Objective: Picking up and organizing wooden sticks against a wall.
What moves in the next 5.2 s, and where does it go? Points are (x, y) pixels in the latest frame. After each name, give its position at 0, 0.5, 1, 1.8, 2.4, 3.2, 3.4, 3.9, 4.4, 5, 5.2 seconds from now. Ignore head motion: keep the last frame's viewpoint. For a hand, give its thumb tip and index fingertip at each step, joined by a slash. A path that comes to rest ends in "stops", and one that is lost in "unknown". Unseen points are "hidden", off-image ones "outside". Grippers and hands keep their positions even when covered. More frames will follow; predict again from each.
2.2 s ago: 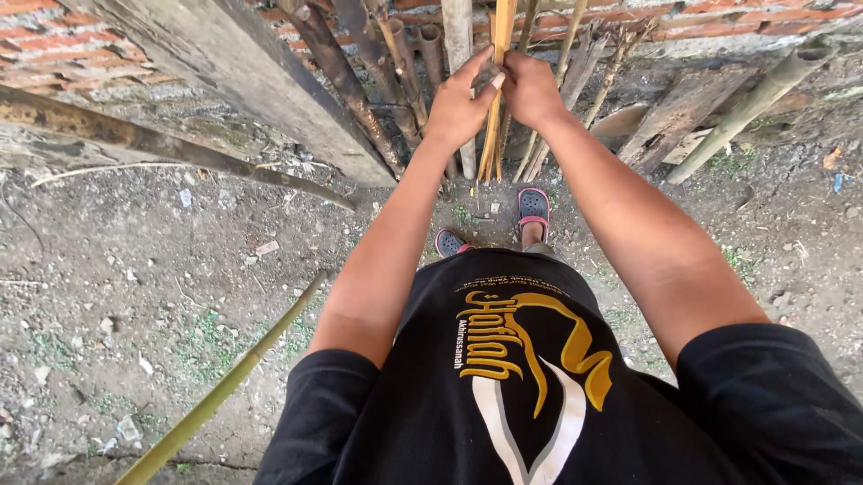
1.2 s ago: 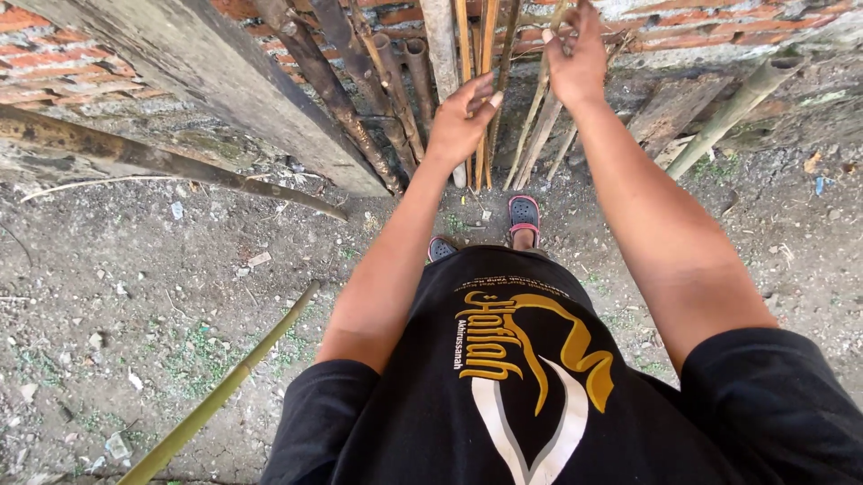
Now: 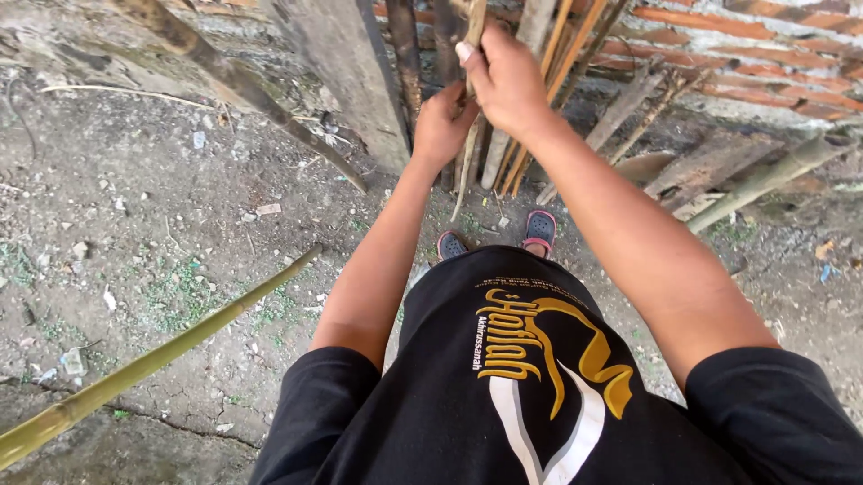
thin pale branch with side twig: (472, 78) (447, 64) (441, 54) (483, 50) (481, 42) (463, 52) (465, 56) (454, 63) stops
slim brown stick: (479, 52) (479, 52) (476, 52) (536, 59) (536, 52) (526, 90) stops
left hand: (475, 101)/(467, 95) (445, 87)/(443, 75) (437, 71)/(429, 63) (481, 66)/(475, 55) (479, 62)/(477, 54) (477, 83)/(454, 46) (484, 94)/(464, 59) (525, 124)/(524, 106) (594, 176)/(593, 167) (707, 273)/(697, 266) (747, 301)/(739, 293)
right hand: (463, 49)/(468, 40) (441, 71)/(454, 64) (473, 10)/outside (543, 21)/(545, 14) (537, 25)/(544, 30) (531, 58)/(546, 50) (532, 69)/(554, 62) (556, 94)/(562, 103) (622, 162)/(622, 167) (762, 273)/(751, 273) (799, 307)/(792, 307)

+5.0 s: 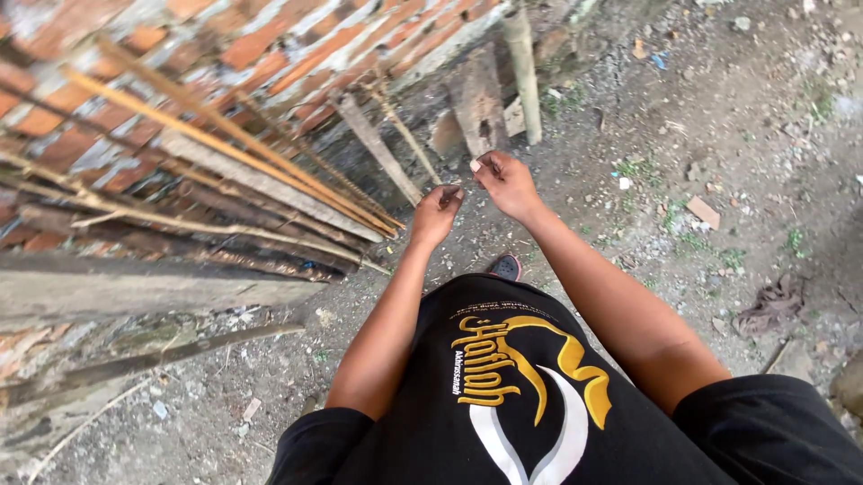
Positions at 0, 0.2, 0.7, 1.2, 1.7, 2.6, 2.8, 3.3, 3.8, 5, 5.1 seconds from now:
left hand: (462, 193)/(460, 191) (507, 182)/(505, 180) (606, 165)/(600, 160) (698, 111)/(688, 106) (796, 16)/(782, 16) outside outside outside outside outside outside
right hand: (474, 166)/(477, 169) (523, 160)/(526, 161) (630, 149)/(629, 152) (747, 86)/(741, 91) outside outside outside outside outside outside outside

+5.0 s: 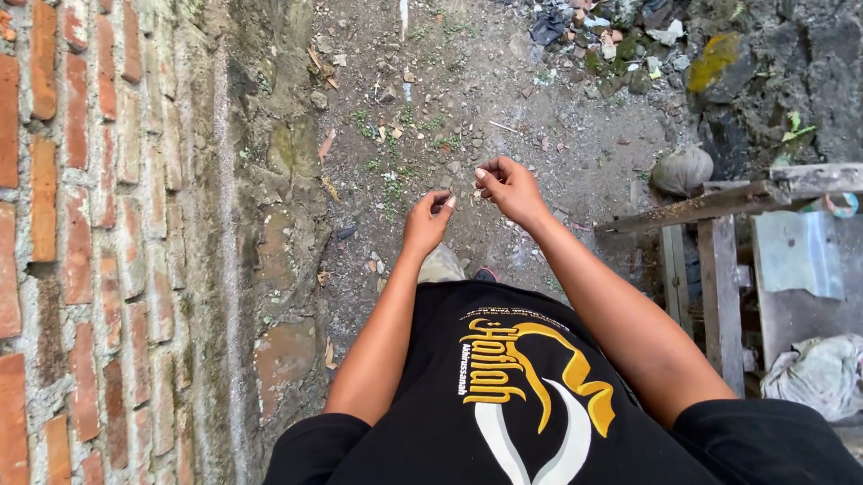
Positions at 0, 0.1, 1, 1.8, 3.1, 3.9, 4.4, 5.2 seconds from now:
left hand: (454, 201)/(448, 195) (452, 190)/(447, 183) outside outside outside outside outside outside
right hand: (478, 173)/(479, 173) (477, 161)/(478, 161) outside outside outside outside outside outside

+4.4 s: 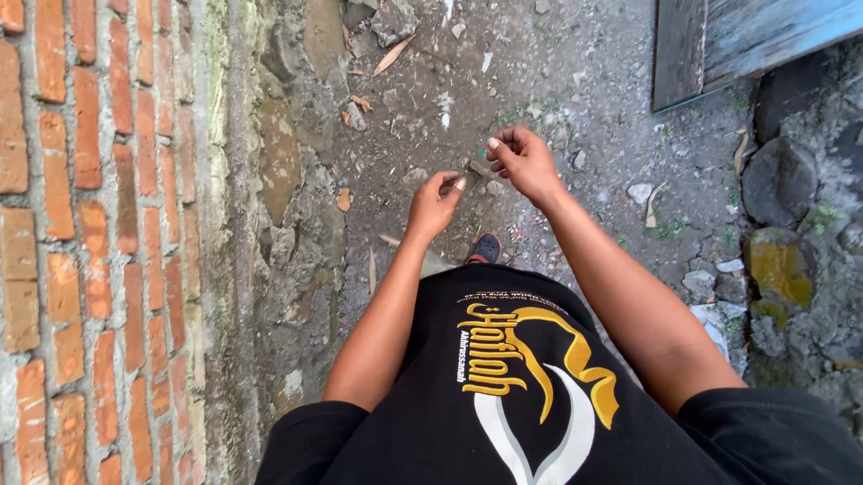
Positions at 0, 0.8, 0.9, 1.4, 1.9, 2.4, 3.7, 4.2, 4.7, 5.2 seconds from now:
left hand: (462, 183)/(457, 175) (483, 23)/(478, 20) outside outside outside outside outside outside outside outside
right hand: (492, 142)/(493, 143) outside outside outside outside outside outside outside outside outside

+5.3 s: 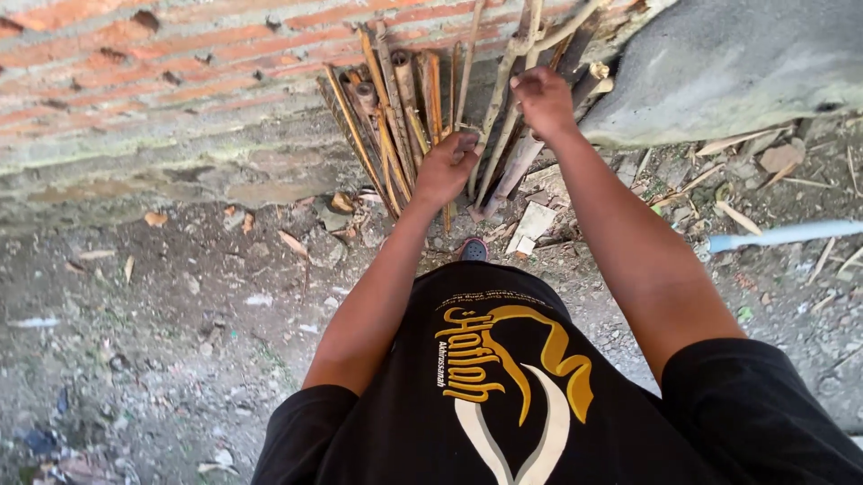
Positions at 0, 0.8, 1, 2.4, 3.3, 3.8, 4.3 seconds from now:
long pale forked branch: (500, 86) (501, 89) (505, 93) (396, 96) (229, 159) (149, 221) (134, 259)
left hand: (480, 149)/(475, 138) (474, 160)/(465, 147) (476, 162)/(468, 150) (390, 209)/(363, 189) (217, 276)/(214, 281) (152, 334)/(159, 346) (151, 382)/(155, 389)
right hand: (510, 83)/(517, 83) (505, 70)/(510, 68) (508, 79)/(512, 78) (297, 145)/(307, 125) (82, 309)/(73, 280) (80, 371)/(51, 336) (77, 398)/(75, 381)

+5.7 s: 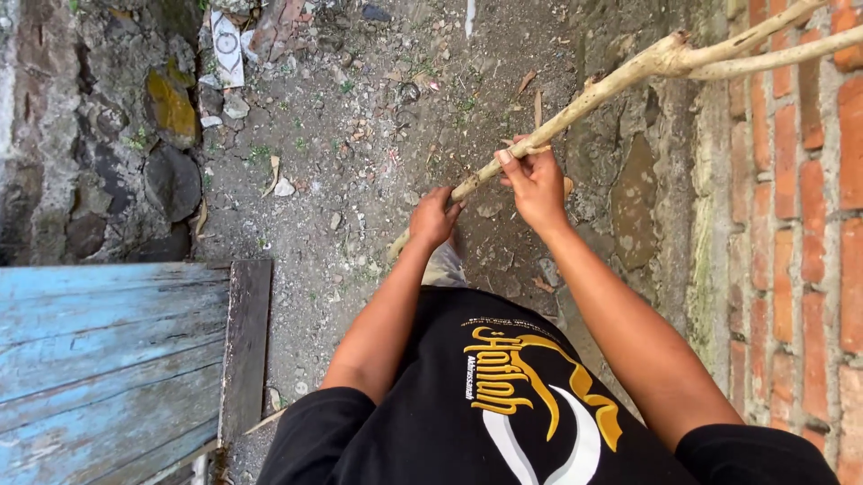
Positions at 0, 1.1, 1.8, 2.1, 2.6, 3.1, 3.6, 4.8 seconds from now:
long pale forked branch: (556, 125) outside outside outside outside outside outside outside
left hand: (463, 204)/(453, 191) outside outside outside outside outside outside outside
right hand: (504, 155)/(515, 142) outside outside outside outside outside outside outside

